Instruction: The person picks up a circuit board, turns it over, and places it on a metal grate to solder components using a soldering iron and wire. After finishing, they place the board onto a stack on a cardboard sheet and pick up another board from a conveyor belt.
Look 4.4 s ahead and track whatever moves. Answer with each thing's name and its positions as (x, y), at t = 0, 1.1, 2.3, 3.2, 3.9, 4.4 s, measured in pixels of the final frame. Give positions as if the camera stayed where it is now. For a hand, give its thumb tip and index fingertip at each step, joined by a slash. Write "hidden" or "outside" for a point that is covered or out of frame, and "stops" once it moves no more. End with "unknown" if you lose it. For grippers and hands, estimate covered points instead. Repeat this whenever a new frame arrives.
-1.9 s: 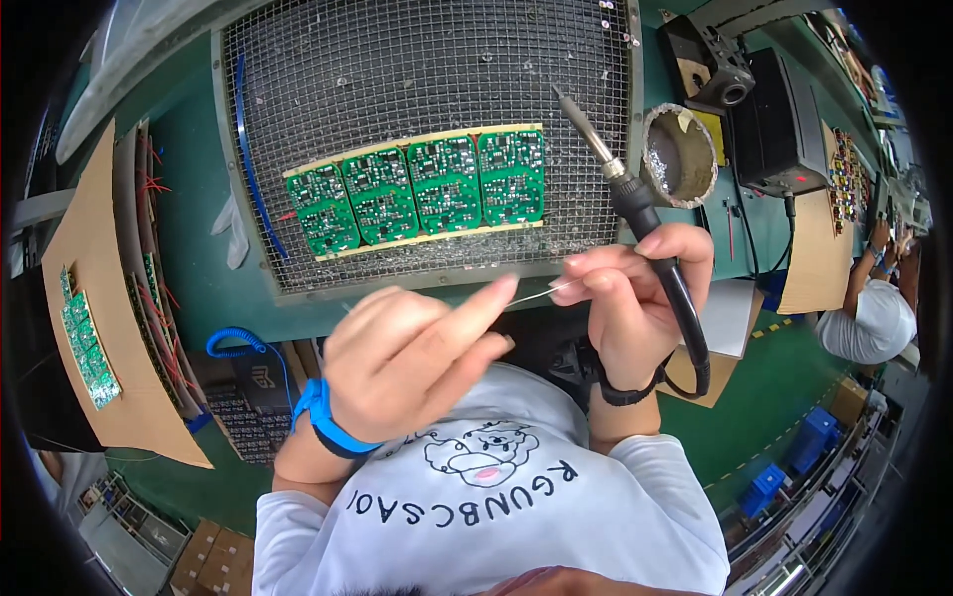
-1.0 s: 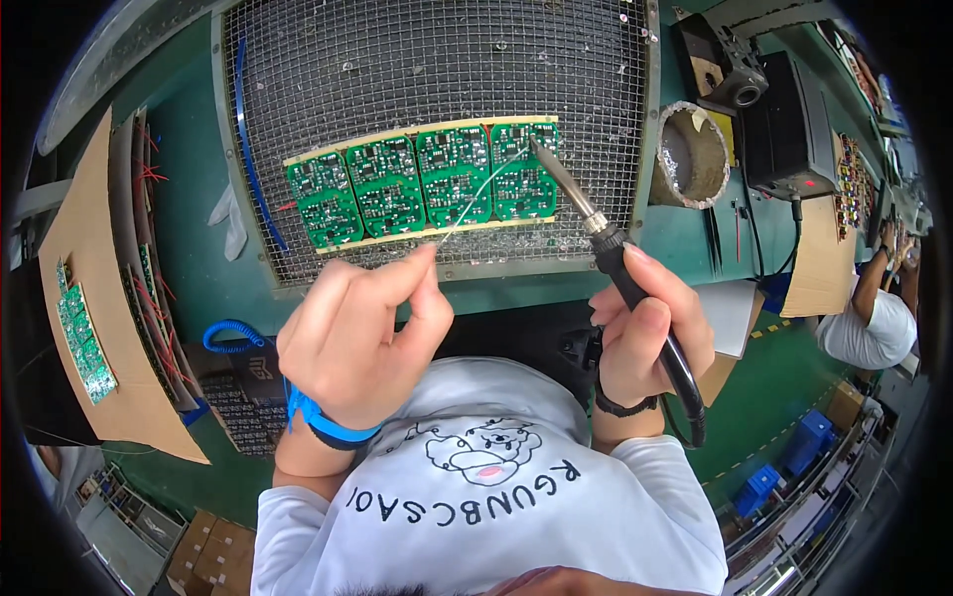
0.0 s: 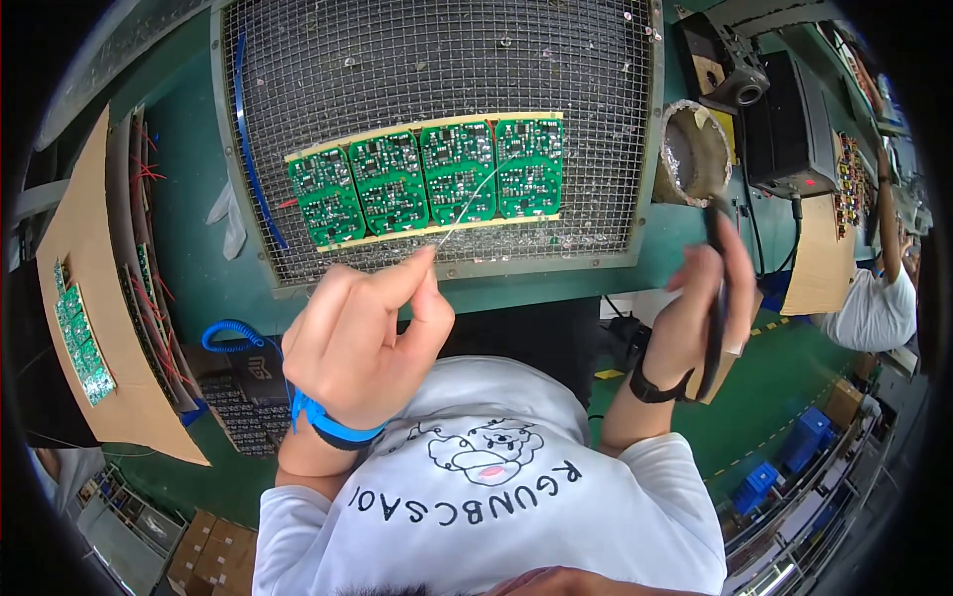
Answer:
thin silver solder wire: (469, 204) (416, 183) (445, 218) (350, 197) (371, 226) (373, 228)
left hand: (409, 276)/(420, 254) (370, 262)/(373, 243) (394, 288)/(409, 271) (321, 272)/(314, 257) (337, 292)/(331, 276) (340, 296)/(336, 281)

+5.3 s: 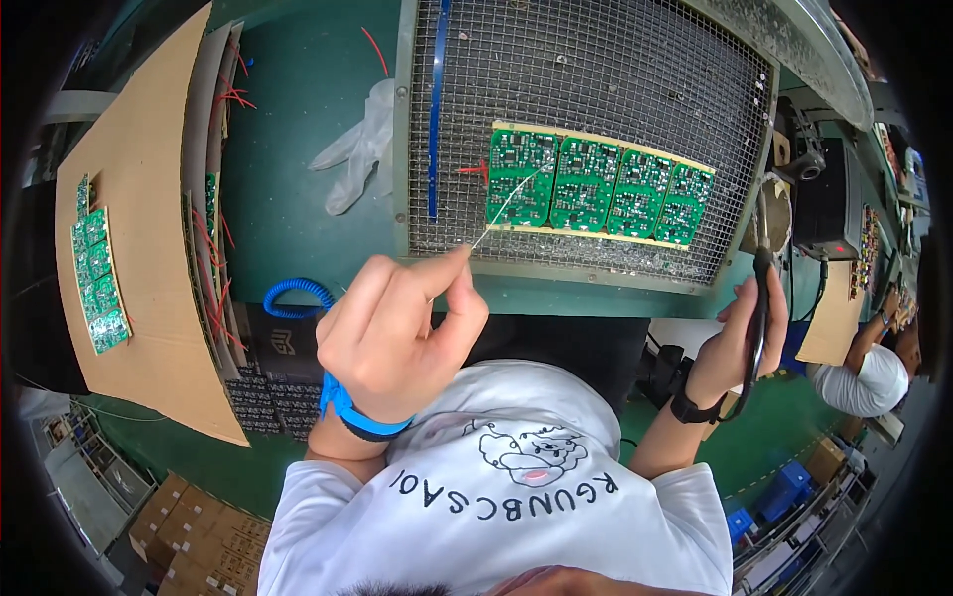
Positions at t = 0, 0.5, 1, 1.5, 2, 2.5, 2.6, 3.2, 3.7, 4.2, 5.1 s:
black-handled soldering iron: (762, 271) (775, 282) (771, 278) (769, 275) (730, 207) (774, 252) (783, 264) (792, 289) (792, 294) (773, 274) (772, 251)
thin silver solder wire: (502, 209) (472, 196) (463, 188) (444, 220) (464, 89) (494, 152) (496, 153) (466, 150) (451, 158) (457, 200) (498, 239)
green circuit board panel: (609, 188) (609, 188) (609, 188) (609, 188) (617, 187) (651, 260) (654, 266) (622, 267) (605, 256) (587, 244) (627, 252)
left hand: (443, 272)/(455, 253) (422, 265)/(430, 247) (410, 257)/(417, 240) (389, 280)/(391, 252) (512, 247)/(496, 162) (546, 352)/(526, 245) (545, 354)/(520, 247) (522, 336)/(480, 240) (507, 315)/(468, 224) (514, 323)/(476, 226) (554, 346)/(527, 247)
right hand: (754, 285)/(772, 270) (767, 300)/(787, 284) (764, 300)/(786, 283) (757, 294)/(781, 274) (662, 239)/(718, 208) (693, 309)/(774, 272) (693, 319)/(781, 281) (680, 342)/(781, 308) (670, 346)/(776, 310) (669, 325)/(768, 284) (689, 316)/(767, 259)

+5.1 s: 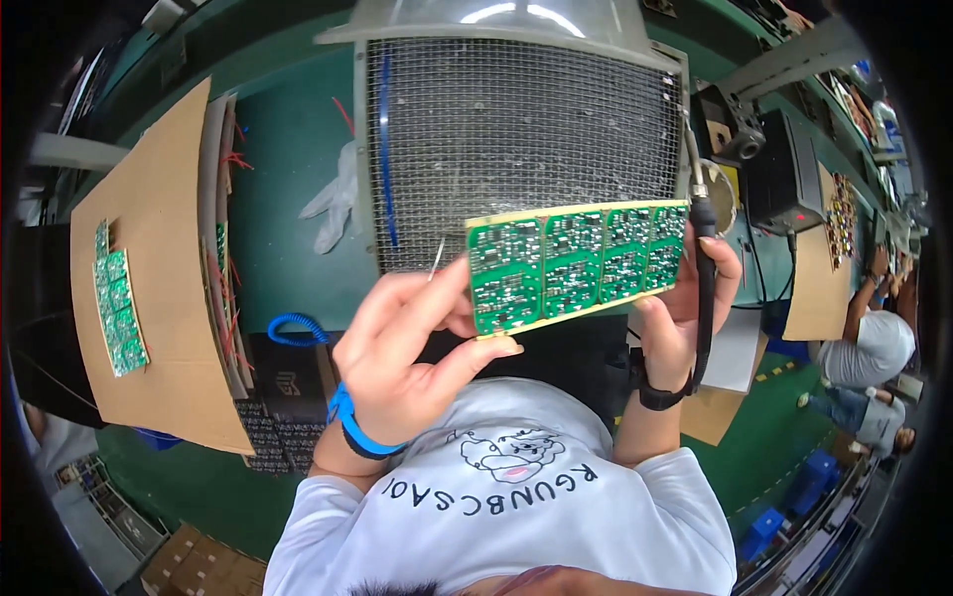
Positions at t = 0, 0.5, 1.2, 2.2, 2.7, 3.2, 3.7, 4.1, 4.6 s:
black-handled soldering iron: (703, 226) (829, 265) (768, 139) (779, 320) (774, 275) (731, 274) (664, 216) (653, 218) (706, 259)
thin silver solder wire: (439, 253) hidden hidden hidden hidden hidden (545, 98) (536, 96) (555, 149)
green circuit board panel: (588, 264) (722, 212) (675, 0) (675, 0) (675, 0) (675, 0) hidden hidden hidden
green circuit board panel: hidden (149, 36) hidden hidden hidden (300, 262) (547, 200) stops
left hand: (502, 339)/(458, 254) (470, 327)/(447, 255) outside (227, 36)/(205, 20) outside (305, 346)/(192, 267) (468, 244)/(501, 112) (476, 248)/(503, 123) (471, 242)/(486, 199)
right hand: (634, 302)/(702, 236) (811, 263)/(812, 217) (733, 128)/(752, 98) (755, 310)/(775, 296) (746, 282)/(765, 261) (704, 281)/(720, 256) (618, 234)/(652, 196) (613, 245)/(639, 207) (700, 286)/(710, 241)

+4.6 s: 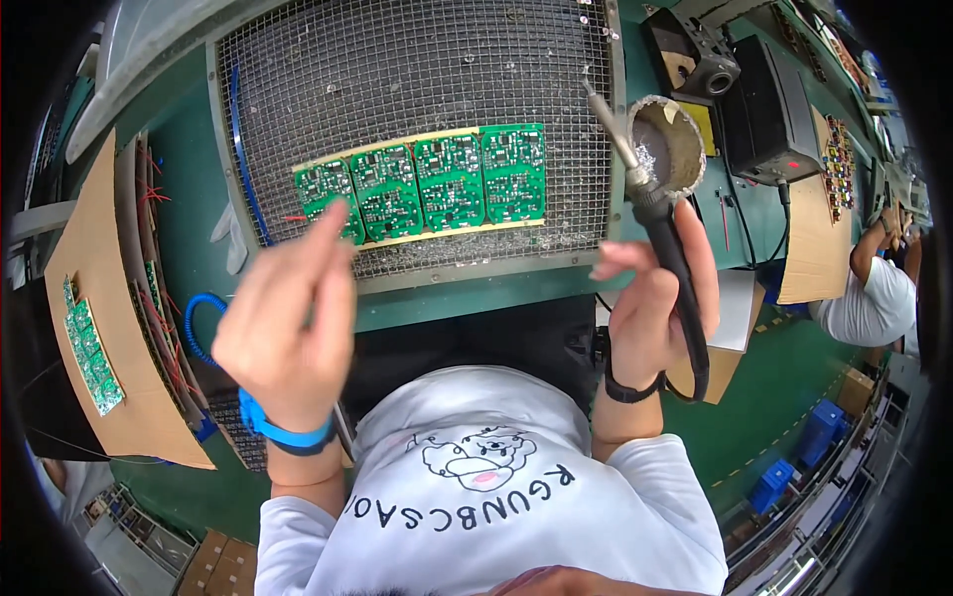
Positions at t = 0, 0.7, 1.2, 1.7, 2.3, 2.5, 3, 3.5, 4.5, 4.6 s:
black-handled soldering iron: (658, 226) (596, 270) (696, 273) (694, 246) (698, 252) (695, 254) (679, 238) (690, 244) (694, 252) (693, 252)
thin silver solder wire: (421, 116) (468, 195) (419, 213) (487, 198) (501, 220) (516, 218) (498, 229) (461, 239) (432, 204) (437, 204)
left hand: (336, 249)/(332, 201) (417, 267)/(421, 257) (382, 284)/(385, 271) (428, 267)/(434, 260) (457, 284)/(465, 278) (471, 282)/(479, 280) (456, 293)/(461, 284) (419, 297)/(421, 292) (393, 260)/(390, 245) (396, 259)/(394, 244)
right hand: (649, 265)/(664, 201) (603, 296)/(609, 248) (685, 294)/(697, 264) (678, 260)/(695, 238) (681, 267)/(701, 248) (679, 271)/(700, 249) (679, 259)/(698, 235) (672, 257)/(688, 238) (689, 269)/(706, 247) (688, 269)/(705, 247)

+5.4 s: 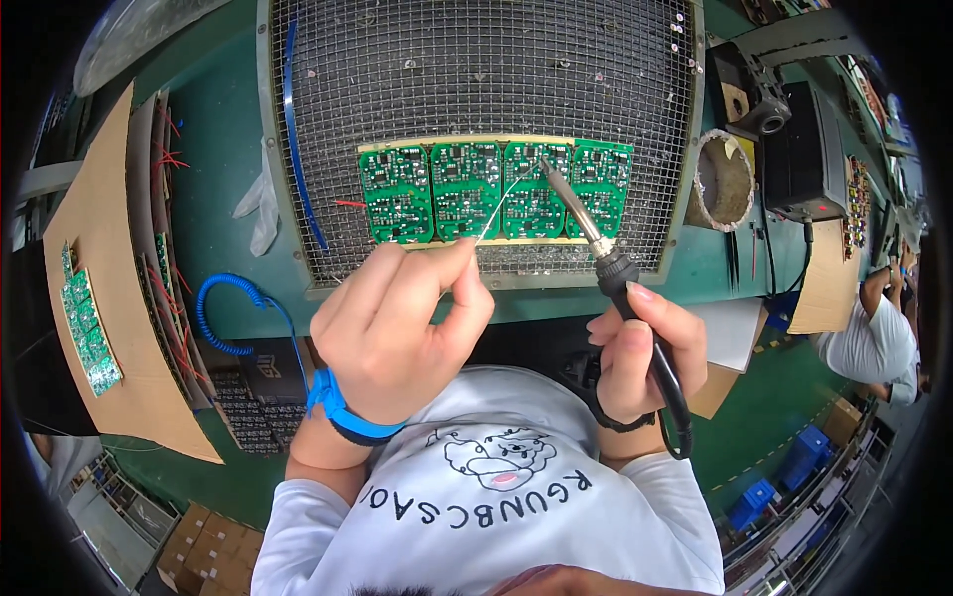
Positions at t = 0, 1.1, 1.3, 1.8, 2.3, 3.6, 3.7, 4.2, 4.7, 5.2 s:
black-handled soldering iron: (622, 291) (726, 274) (728, 278) (727, 284) (730, 280) (732, 261) (723, 257) (729, 265) (731, 272) (723, 267)
thin silver solder wire: (502, 200) (482, 211) (481, 199) (518, 214) (476, 218) (419, 208) (423, 210) (457, 223) (377, 212) (359, 193)
left hand: (454, 265)/(460, 248) (435, 271)/(442, 257) (437, 260)/(442, 249) (470, 271)/(479, 262) (429, 280)/(434, 267) (380, 271)/(380, 260) (385, 273)/(385, 263) (416, 284)/(415, 279) (348, 280)/(344, 274) (335, 262)/(326, 255)
right hand: (627, 328)/(636, 287) (718, 284)/(729, 267) (720, 291)/(732, 275) (723, 299)/(734, 282) (724, 300)/(741, 281) (727, 271)/(742, 253) (722, 266)/(735, 248) (724, 276)/(739, 257) (727, 289)/(744, 265) (720, 286)/(739, 260)

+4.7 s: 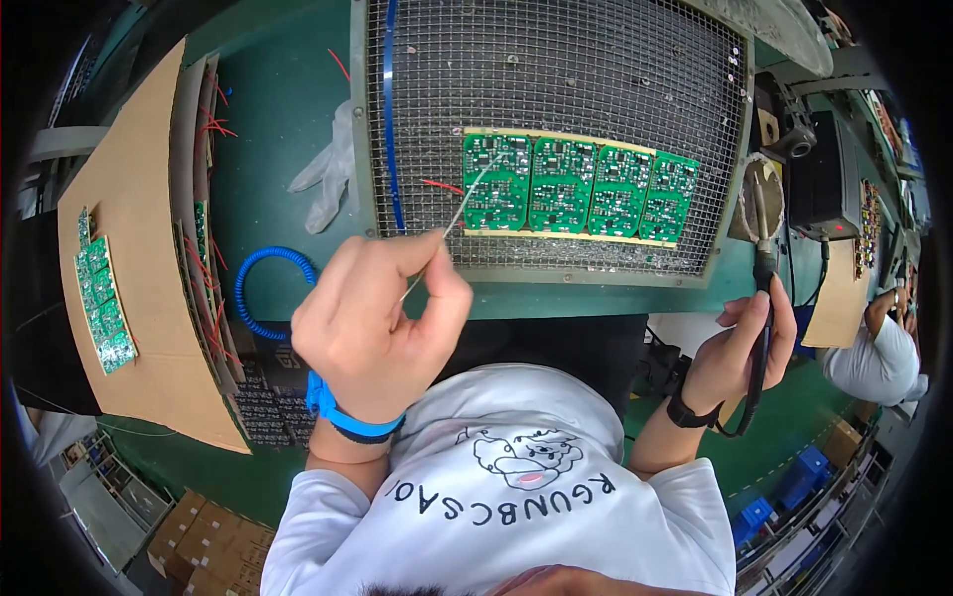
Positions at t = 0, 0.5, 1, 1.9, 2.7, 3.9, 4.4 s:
black-handled soldering iron: (764, 280) (758, 275) (756, 271) (771, 254) (791, 292) (786, 284) (904, 223)
thin silver solder wire: (468, 195) (451, 174) (443, 217) (492, 150) (511, 182) (484, 142) (542, 206)
green circuit board panel: (588, 188) (588, 188) (588, 188) (632, 245) (656, 285) (642, 254) (835, 145)
left hand: (427, 261)/(431, 252) (415, 241)/(413, 232) (396, 266)/(398, 250) (504, 315)/(466, 219) (520, 357)/(484, 262) (497, 307)/(456, 218) (522, 322)/(532, 253)
right hand: (760, 295)/(775, 275) (755, 292)/(772, 269) (748, 291)/(764, 267) (679, 299)/(762, 276) (690, 343)/(777, 313) (682, 345)/(773, 293) (894, 241)/(893, 216)

